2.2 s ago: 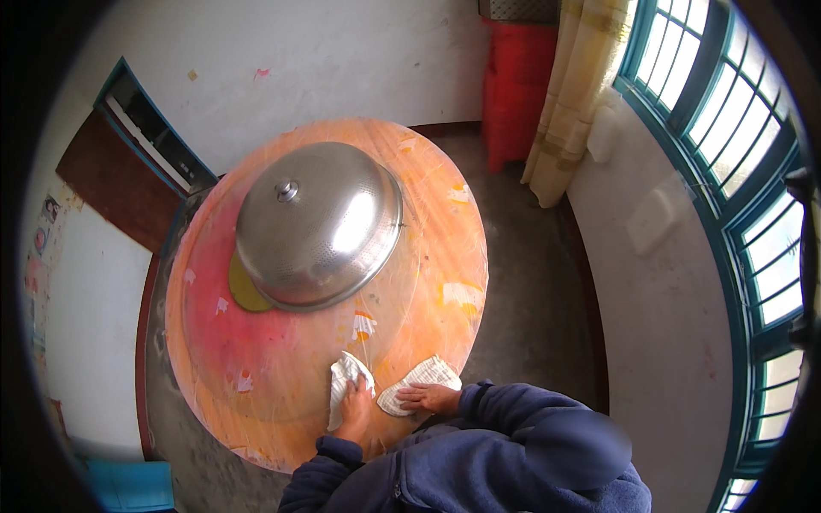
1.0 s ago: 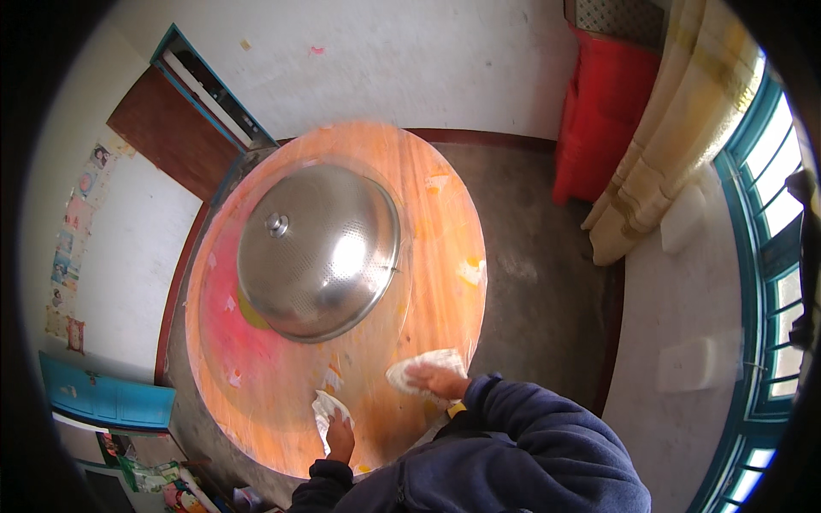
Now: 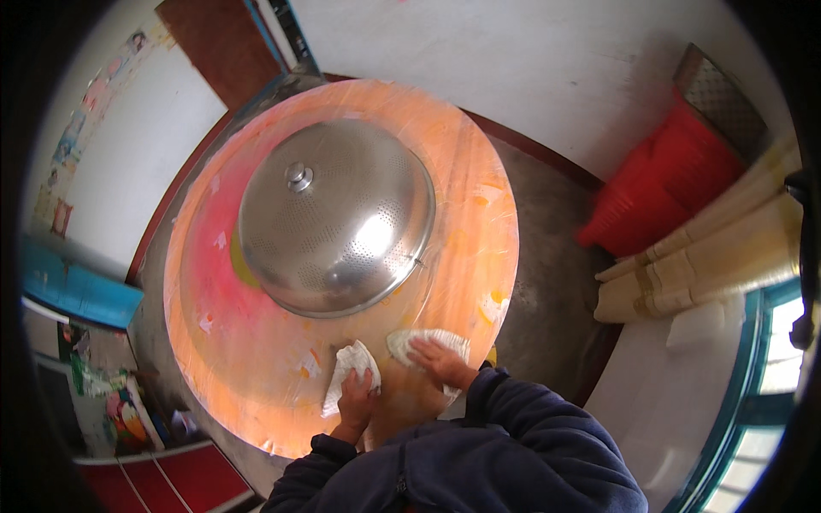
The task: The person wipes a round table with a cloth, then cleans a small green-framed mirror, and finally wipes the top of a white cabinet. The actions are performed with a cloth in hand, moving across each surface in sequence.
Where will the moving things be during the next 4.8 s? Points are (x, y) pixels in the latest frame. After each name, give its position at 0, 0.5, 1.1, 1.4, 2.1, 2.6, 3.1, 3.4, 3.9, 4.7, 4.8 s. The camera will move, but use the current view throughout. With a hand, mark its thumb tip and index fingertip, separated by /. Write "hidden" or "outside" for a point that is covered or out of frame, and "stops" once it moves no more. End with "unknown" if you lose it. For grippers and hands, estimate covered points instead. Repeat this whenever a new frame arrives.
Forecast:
larger white woven cloth: (350, 373) (355, 372) (357, 371) (359, 370) (403, 380) (451, 317) (454, 310) (466, 297) (483, 258) (479, 247) (480, 244)
smaller off-white woven cloth: (430, 349) (480, 255) (492, 263) (450, 320) (480, 183) (466, 241) (461, 231) (453, 195) (441, 135) (460, 162) (463, 167)
left hand: (373, 392)/(369, 371) (384, 383)/(373, 365) (387, 376)/(374, 360) (389, 372)/(376, 358) (421, 361)/(404, 358) (479, 303)/(460, 295) (478, 291)/(462, 292) (475, 272)/(469, 281) (486, 239)/(484, 249) (478, 276)/(474, 285) (482, 259)/(474, 264)
right hand: (427, 367)/(410, 353) (461, 274)/(454, 256) (480, 277)/(468, 262) (447, 342)/(431, 336) (473, 197)/(461, 187) (474, 255)/(458, 256) (467, 248)/(451, 249) (459, 205)/(445, 208) (446, 148)/(435, 148) (469, 173)/(460, 179) (475, 179)/(467, 186)

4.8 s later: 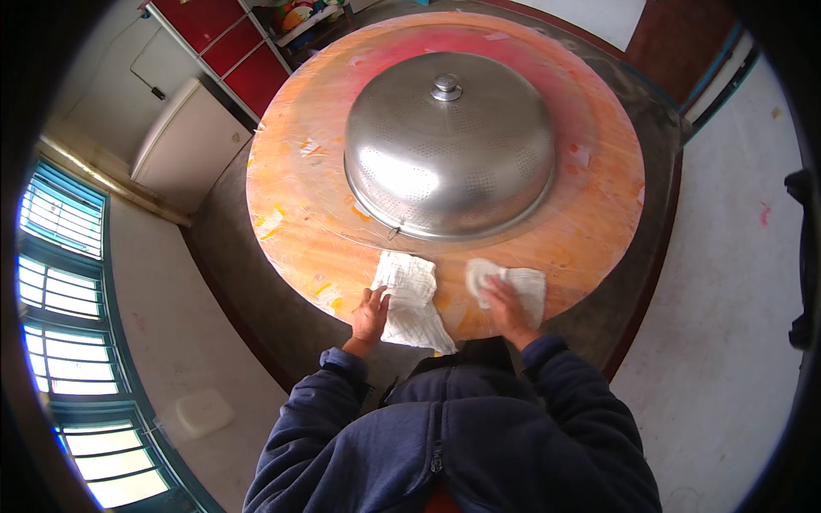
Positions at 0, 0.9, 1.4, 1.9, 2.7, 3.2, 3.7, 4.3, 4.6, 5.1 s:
larger white woven cloth: (409, 300) (398, 308) (482, 304) (515, 278) (578, 224) (558, 270) (591, 163) (599, 178) (604, 213) (582, 153)
smaller off-white woven cloth: (508, 289) (617, 212) (560, 267) (586, 225) (620, 180) (604, 223) (611, 124) (620, 147) (617, 174) (572, 78)
left hand: (386, 297)/(383, 289) (406, 302)/(402, 295) (535, 304)/(536, 282) (552, 283)/(549, 257) (606, 227)/(604, 206) (594, 264)/(590, 247) (612, 154)/(604, 137) (620, 179)/(614, 165) (623, 209)/(615, 199) (584, 148)/(576, 147)
right hand: (492, 303)/(481, 291) (607, 216)/(604, 203) (553, 276)/(545, 265) (582, 234)/(574, 223) (617, 192)/(609, 183) (608, 236)/(597, 230) (611, 131)/(602, 124) (624, 161)/(614, 159) (622, 185)/(613, 187) (584, 86)/(576, 83)

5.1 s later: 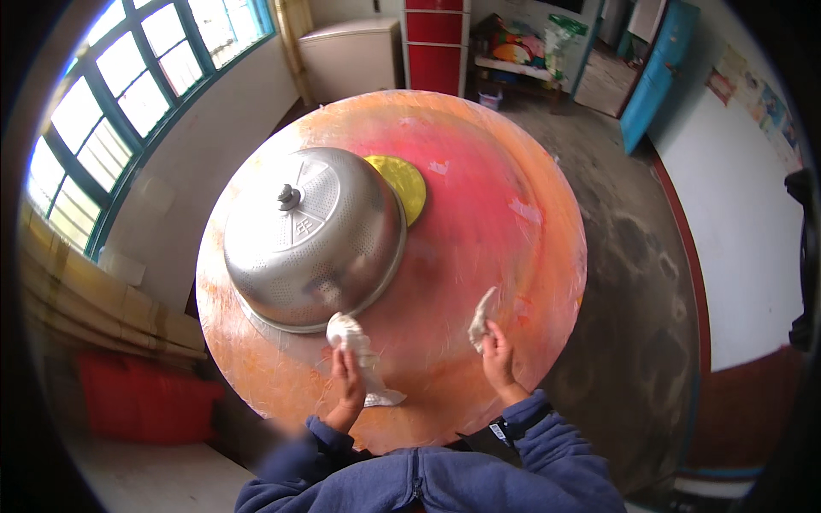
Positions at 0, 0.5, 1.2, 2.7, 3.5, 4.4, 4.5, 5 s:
larger white woven cloth: (357, 357) (391, 347) (392, 356) (373, 345) (378, 342) (386, 348) (387, 354) (387, 348)
smaller off-white woven cloth: (484, 318) (460, 316) (463, 329) (475, 294) (467, 305) (464, 324) (466, 327) (462, 318)
left hand: (349, 353)/(353, 345) (418, 349)/(417, 329) (414, 367)/(416, 348) (379, 340)/(378, 326) (389, 344)/(388, 331) (400, 358)/(400, 343) (402, 365)/(402, 350) (405, 356)/(408, 344)
right hand: (482, 339)/(476, 326) (440, 339)/(432, 324) (447, 356)/(437, 345) (465, 307)/(457, 299) (455, 316)/(449, 310) (451, 336)/(443, 325) (450, 341)/(442, 331) (443, 330)/(439, 329)

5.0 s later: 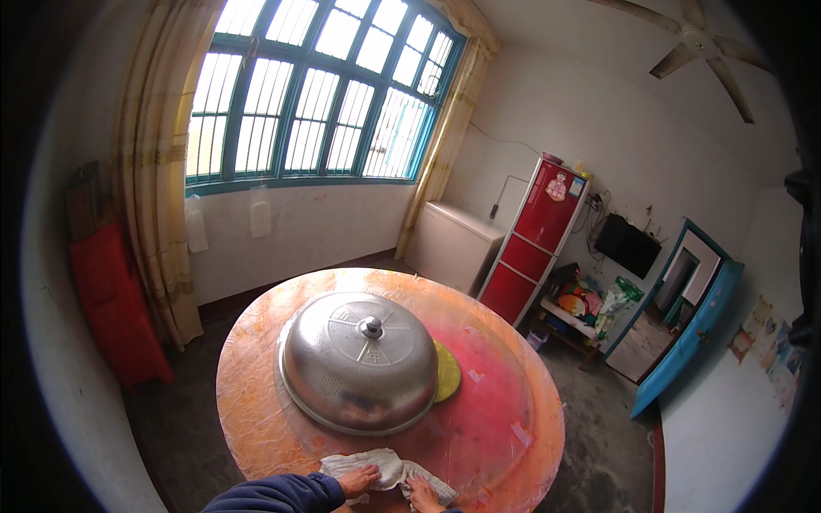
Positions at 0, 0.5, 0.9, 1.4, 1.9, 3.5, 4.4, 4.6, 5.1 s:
larger white woven cloth: (362, 469) (358, 480) (360, 477) (361, 477) (351, 493) (331, 509) outside outside outside
smaller off-white woven cloth: (428, 485) (424, 493) (426, 490) (423, 490) outside outside outside (498, 509) outside
left hand: (371, 483)/(379, 477) (365, 497)/(373, 489) (369, 495)/(380, 485) (368, 497)/(379, 486) (355, 509)/(368, 501) outside outside outside outside
right hand: (408, 485)/(404, 484) (402, 487)/(399, 484) (403, 487)/(400, 484) (402, 489)/(398, 485) (386, 503)/(382, 497) outside outside outside/(483, 506) outside

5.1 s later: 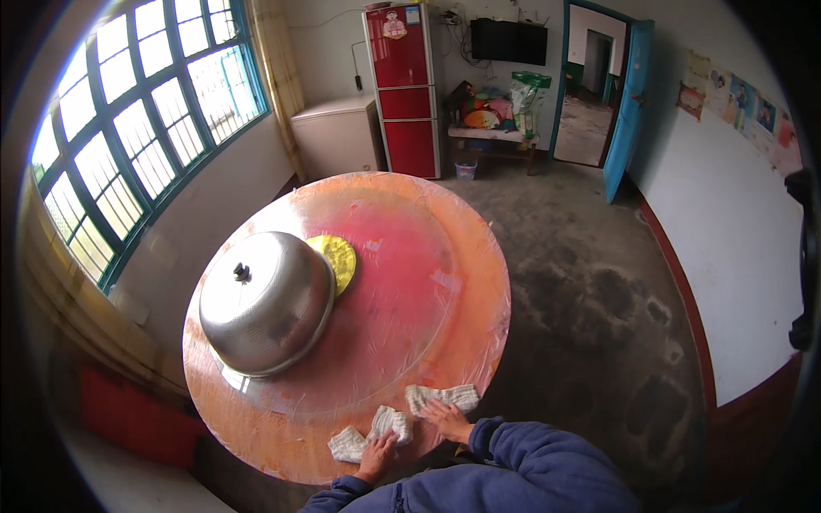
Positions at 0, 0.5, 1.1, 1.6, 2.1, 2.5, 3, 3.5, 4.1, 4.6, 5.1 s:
larger white woven cloth: (372, 435) (353, 442) (382, 406) (386, 407) (423, 403) (425, 410) (391, 421) (400, 398) (439, 358) (454, 375) (438, 394)
smaller off-white woven cloth: (441, 400) (413, 420) (470, 337) (469, 331) (469, 332) (474, 336) (449, 383) (447, 316) (472, 274) (482, 307) (484, 360)
left hand: (396, 455)/(397, 437) (371, 456)/(372, 442) (404, 399)/(398, 390) (411, 397)/(400, 389) (444, 402)/(443, 386) (450, 422)/(450, 403) (410, 428)/(401, 414) (418, 386)/(409, 379) (461, 350)/(457, 342) (475, 375)/(474, 365) (455, 403)/(448, 392)
right hand: (435, 425)/(421, 412) (415, 444)/(398, 433) (467, 350)/(455, 345) (469, 348)/(456, 341) (469, 347)/(456, 340) (474, 359)/(461, 348) (449, 396)/(434, 397) (454, 321)/(445, 318) (474, 282)/(466, 272) (494, 315)/(482, 315) (486, 382)/(471, 384)

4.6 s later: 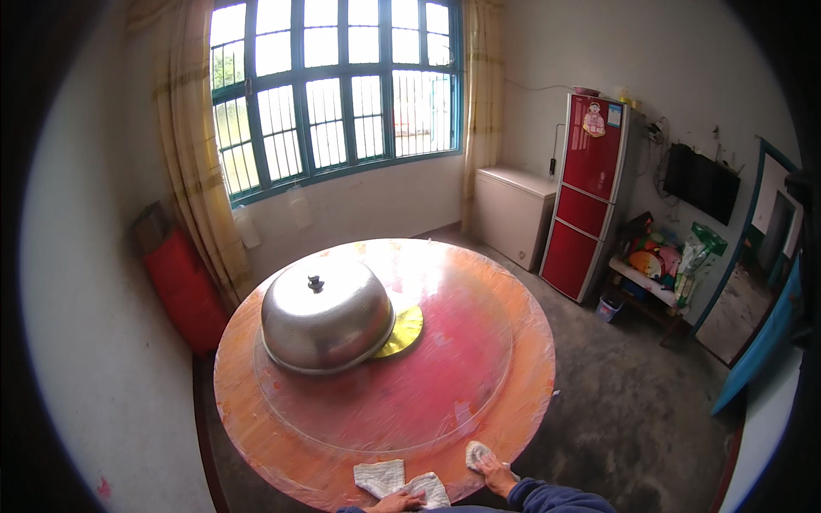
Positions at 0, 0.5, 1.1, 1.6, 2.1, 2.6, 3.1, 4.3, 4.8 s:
larger white woven cloth: (400, 485) (373, 485) (362, 469) (434, 460) (434, 475) (391, 482) (409, 470) (468, 448) (489, 416)
smaller off-white woven cloth: (481, 458) (434, 496) (477, 464) (520, 412) (494, 423) (466, 469) (521, 397) (532, 409) (529, 351)
left hand: (414, 500)/(424, 492) (377, 501)/(382, 490) (390, 470)/(386, 459) (458, 465)/(458, 454) (447, 489)/(452, 476) (410, 493)/(406, 480) (437, 460)/(430, 454) (483, 452)/(485, 438) (504, 413)/(498, 399)
right hand: (483, 472)/(475, 464) (416, 512)/(405, 502) (480, 478)/(469, 470) (526, 418)/(518, 413) (482, 437)/(473, 432) (466, 489)/(451, 488) (524, 410)/(513, 405) (535, 424)/(525, 422) (540, 356)/(532, 352)

